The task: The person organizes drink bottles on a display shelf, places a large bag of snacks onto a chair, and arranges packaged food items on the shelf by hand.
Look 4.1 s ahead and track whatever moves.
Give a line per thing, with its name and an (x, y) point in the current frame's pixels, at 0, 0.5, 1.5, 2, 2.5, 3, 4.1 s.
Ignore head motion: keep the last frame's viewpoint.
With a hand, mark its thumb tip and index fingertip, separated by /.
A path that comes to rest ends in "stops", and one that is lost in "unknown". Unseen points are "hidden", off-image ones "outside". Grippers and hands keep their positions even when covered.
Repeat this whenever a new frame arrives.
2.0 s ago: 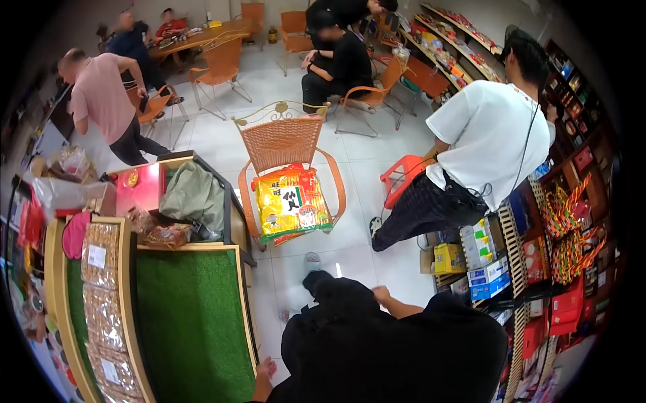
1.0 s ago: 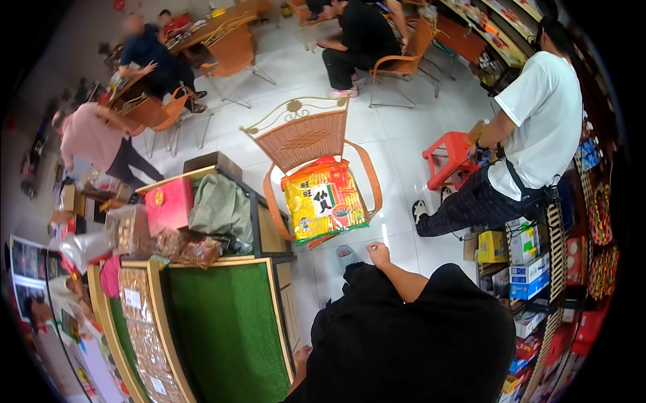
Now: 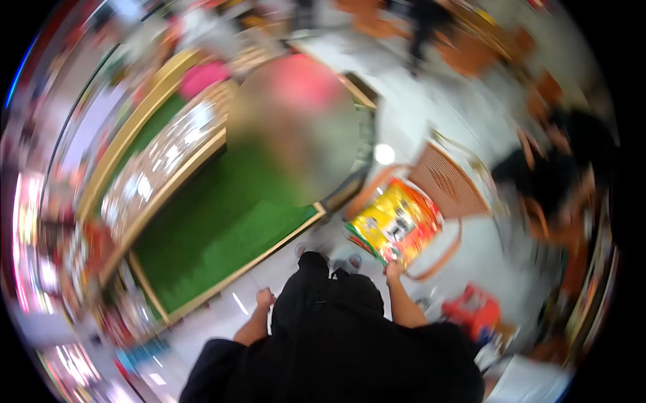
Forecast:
clear pack of golden snacks with white label: (205, 113) (205, 113) (231, 117) (253, 110) (257, 108) (262, 109) (312, 94)
left hand: (267, 286)/(271, 293) (263, 274)/(267, 277) (207, 124)/(194, 116) (241, 119)/(228, 107) (240, 118)/(225, 109) (244, 101)/(230, 91) (313, 92)/(298, 81)
right hand: (389, 257)/(386, 262) (331, 160)/(334, 161) (243, 104)/(244, 93) (285, 102)/(291, 84) (289, 100)/(293, 85) (288, 102)/(293, 84) (329, 93)/(327, 79)

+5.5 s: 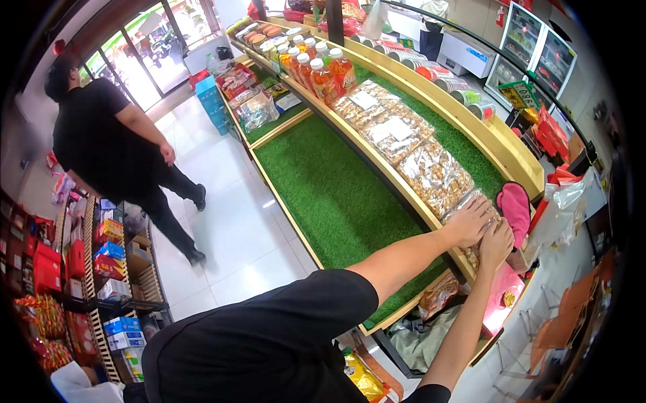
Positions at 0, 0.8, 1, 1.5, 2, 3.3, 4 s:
left hand: (488, 229)/(494, 212) (483, 202)/(485, 191) (482, 201)/(481, 190) (477, 197)/(479, 189) (480, 200)/(481, 191) stops

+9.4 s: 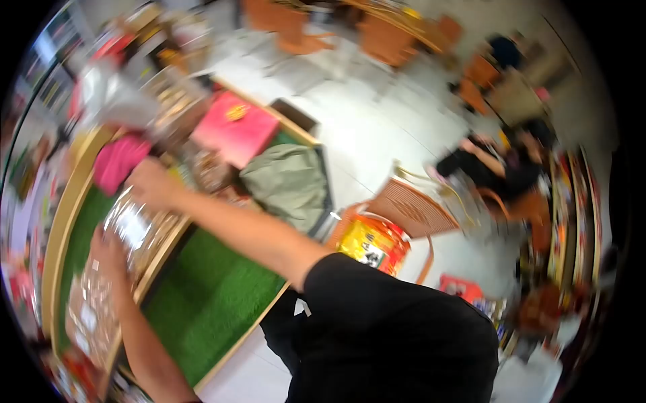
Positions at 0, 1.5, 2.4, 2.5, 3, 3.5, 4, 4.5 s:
clear pack of golden snacks with white label: (138, 224) (132, 273) (128, 274) (129, 276) (128, 275) (130, 278) (131, 275) (145, 233)
left hand: (108, 231)/(102, 225) (128, 216)/(124, 216) (125, 214)/(124, 214) (125, 216)/(124, 215) (123, 216)/(123, 214) (123, 218)/(123, 216) (123, 216)/(122, 215) (104, 231)/(99, 224)
right hand: (132, 194)/(131, 186) (163, 168)/(156, 160) (159, 172)/(155, 163) (159, 173)/(154, 164) (160, 173)/(154, 164) (161, 173)/(154, 163) (159, 173)/(154, 162) (134, 198)/(130, 187)

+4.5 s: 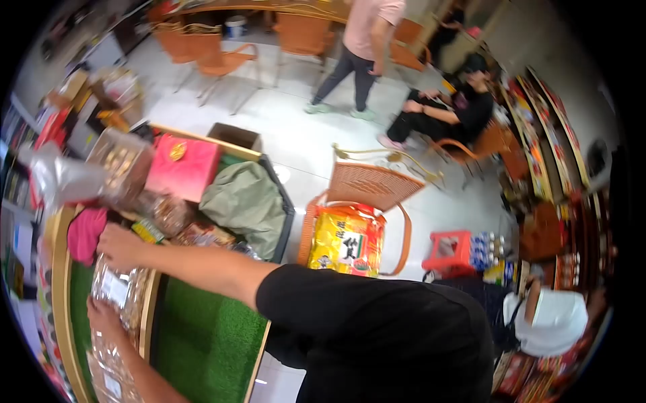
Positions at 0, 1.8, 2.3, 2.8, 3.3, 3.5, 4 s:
clear pack of golden snacks with white label: (119, 285) (123, 345) (123, 345) (123, 345) (120, 322) (116, 335) (110, 348)

